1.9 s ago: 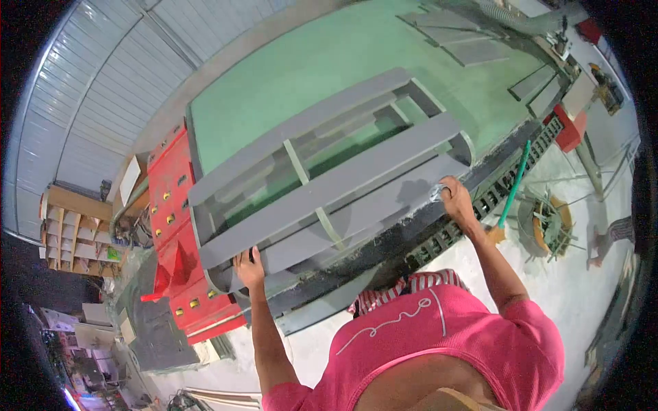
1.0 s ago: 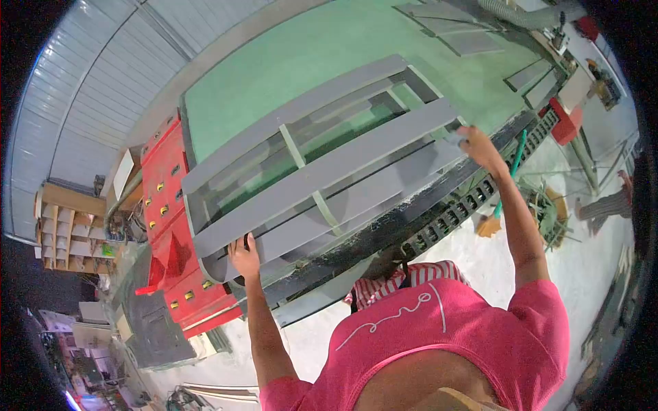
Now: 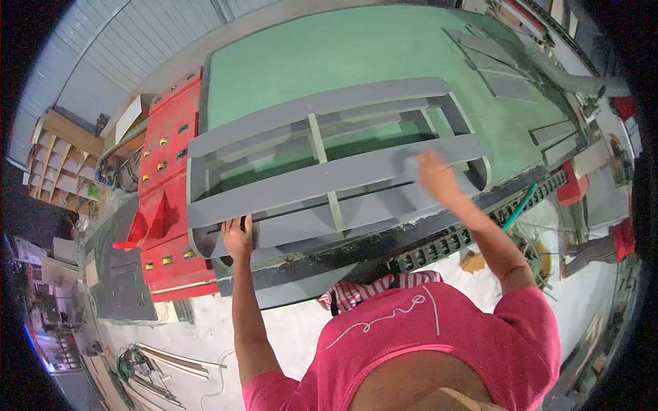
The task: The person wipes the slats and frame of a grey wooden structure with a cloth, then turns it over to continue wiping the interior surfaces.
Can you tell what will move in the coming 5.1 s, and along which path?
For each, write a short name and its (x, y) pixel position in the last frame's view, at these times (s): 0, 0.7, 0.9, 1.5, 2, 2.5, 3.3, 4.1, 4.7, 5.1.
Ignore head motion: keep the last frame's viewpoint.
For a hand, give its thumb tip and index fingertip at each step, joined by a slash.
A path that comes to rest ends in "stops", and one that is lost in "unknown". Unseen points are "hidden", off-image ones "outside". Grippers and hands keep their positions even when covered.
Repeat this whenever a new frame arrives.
light blue cloth: (412, 167) (440, 98) (432, 100) (343, 116) (324, 121) (286, 133) (217, 155) (202, 193) (197, 191) (193, 212)
right hand: (423, 171)/(422, 161) (430, 94)/(430, 96) (422, 104)/(428, 102) (343, 123)/(347, 110) (331, 125)/(326, 121) (292, 135)/(294, 133) (221, 164)/(221, 148) (203, 200)/(210, 197) (191, 188)/(192, 186) (191, 208)/(187, 196)

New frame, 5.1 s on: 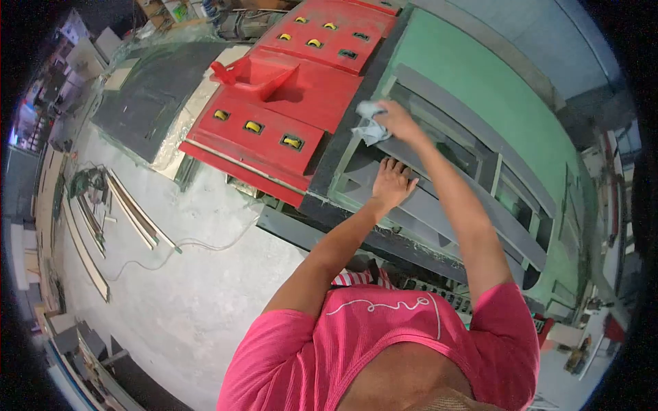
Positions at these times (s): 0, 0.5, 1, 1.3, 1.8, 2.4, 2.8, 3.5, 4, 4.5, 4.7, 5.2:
light blue cloth: (369, 122) (360, 168) (368, 142) (364, 147) (346, 165) (335, 177) (427, 223) (475, 242) (500, 262) (548, 293) (540, 280) (534, 296)
left hand: (414, 180)/(406, 170) (411, 184)/(407, 163) (415, 182)/(409, 166) (416, 180)/(407, 167) (415, 182)/(408, 172) (415, 206)/(418, 190) (363, 202)/(368, 190) (417, 182)/(414, 169) (411, 174)/(406, 162) stops
right hand: (374, 118)/(376, 105) (374, 165)/(375, 153) (364, 140)/(365, 137) (359, 153)/(360, 142) (341, 177)/(349, 176) (351, 176)/(346, 168) (436, 226)/(437, 216) (474, 254)/(482, 245) (503, 273)/(506, 266) (549, 299)/(554, 296) (540, 289)/(545, 284) (533, 304)/(536, 302)

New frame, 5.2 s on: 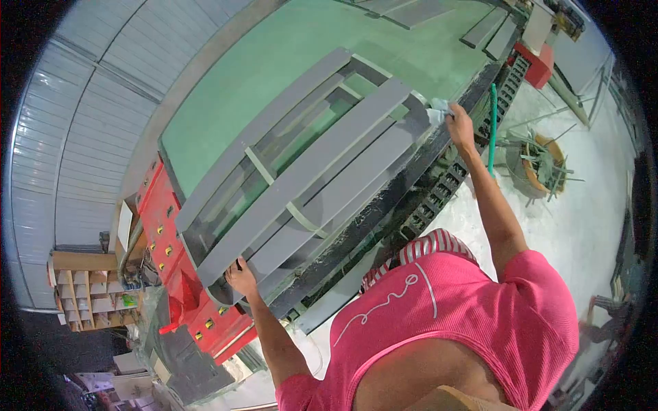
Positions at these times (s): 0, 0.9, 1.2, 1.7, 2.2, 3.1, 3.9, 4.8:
light blue cloth: (439, 111) (402, 149) (394, 91) (276, 213) (293, 240) (376, 131) (308, 199) (324, 195)
right hand: (450, 115)/(451, 108) (415, 143)/(411, 128) (402, 91)/(401, 77) (286, 204)/(277, 198) (304, 228)/(293, 225) (383, 130)/(380, 119) (313, 204)/(307, 196) (340, 192)/(333, 188)

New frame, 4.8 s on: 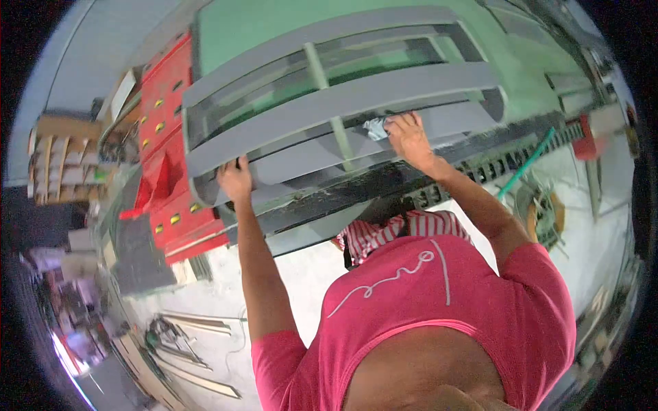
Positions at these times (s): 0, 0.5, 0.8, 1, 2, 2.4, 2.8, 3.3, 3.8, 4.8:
light blue cloth: (376, 128) (453, 142) (441, 141) (420, 148) (358, 167) (339, 175) (313, 188) (272, 193) (240, 198) (254, 209)
left hand: (244, 158)/(237, 158) (244, 157)/(236, 154) (244, 157)/(235, 154) (242, 157)/(234, 154) (243, 157)/(233, 154) (244, 160)/(235, 155) (245, 182)/(239, 165) (237, 178)/(234, 165) (236, 176)/(235, 164) (229, 174)/(232, 164)
right hand: (395, 133)/(390, 126) (460, 147)/(464, 137) (440, 144)/(451, 130) (422, 149)/(429, 136) (364, 180)/(359, 173) (350, 180)/(350, 171) (318, 200)/(324, 191) (308, 182)/(310, 164) (246, 197)/(244, 188) (240, 198)/(239, 189)

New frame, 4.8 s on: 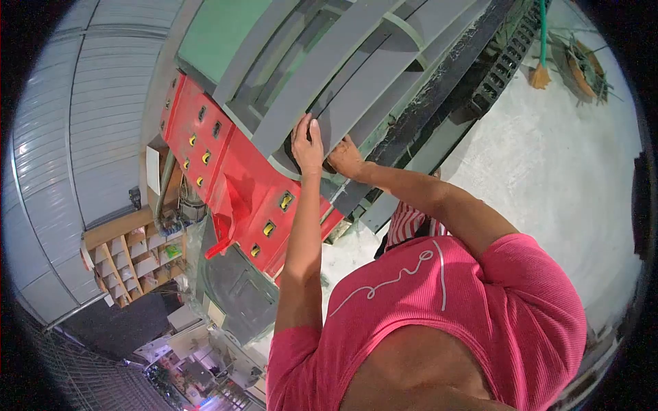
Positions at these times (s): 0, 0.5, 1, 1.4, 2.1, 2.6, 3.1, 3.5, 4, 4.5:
light blue cloth: (354, 155) (367, 155) (390, 156) (423, 49) (406, 31) (384, 60) (323, 120) (300, 168) (245, 157) (247, 153)
left hand: (312, 122)/(308, 115) (315, 121)/(310, 113) (319, 121)/(312, 113) (328, 125)/(316, 114) (328, 125)/(316, 115) (329, 125)/(316, 116) (344, 186)/(328, 175) (250, 184)/(252, 173) (248, 196)/(260, 165) (245, 155)/(251, 145)
right hand: (332, 156)/(326, 146) (381, 152)/(378, 148) (394, 142)/(393, 136) (440, 41)/(443, 33) (421, 38)/(426, 27) (401, 74)/(399, 59) (341, 131)/(332, 119) (318, 175)/(308, 169) (254, 158)/(255, 153) (257, 146)/(248, 142)

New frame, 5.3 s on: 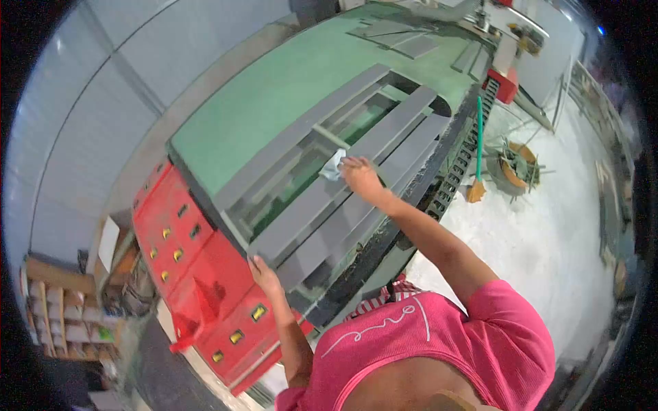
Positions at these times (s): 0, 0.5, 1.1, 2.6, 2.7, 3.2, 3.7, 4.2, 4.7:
light blue cloth: (333, 165) (406, 108) (412, 77) (337, 92) (333, 91) (370, 70) (403, 66) (410, 66) (370, 97)
left hand: (255, 258)/(251, 255) (255, 257)/(256, 256) (255, 258)/(261, 262) (253, 262)/(254, 260) (252, 264)/(255, 262) (250, 265)/(258, 270) stops
right hand: (346, 175)/(342, 168) (417, 117)/(413, 109) (410, 81)/(411, 78) (347, 95)/(344, 90) (345, 98)/(340, 94) (380, 76)/(377, 70) (412, 66)/(408, 61) (411, 69)/(412, 62) (368, 93)/(369, 93)

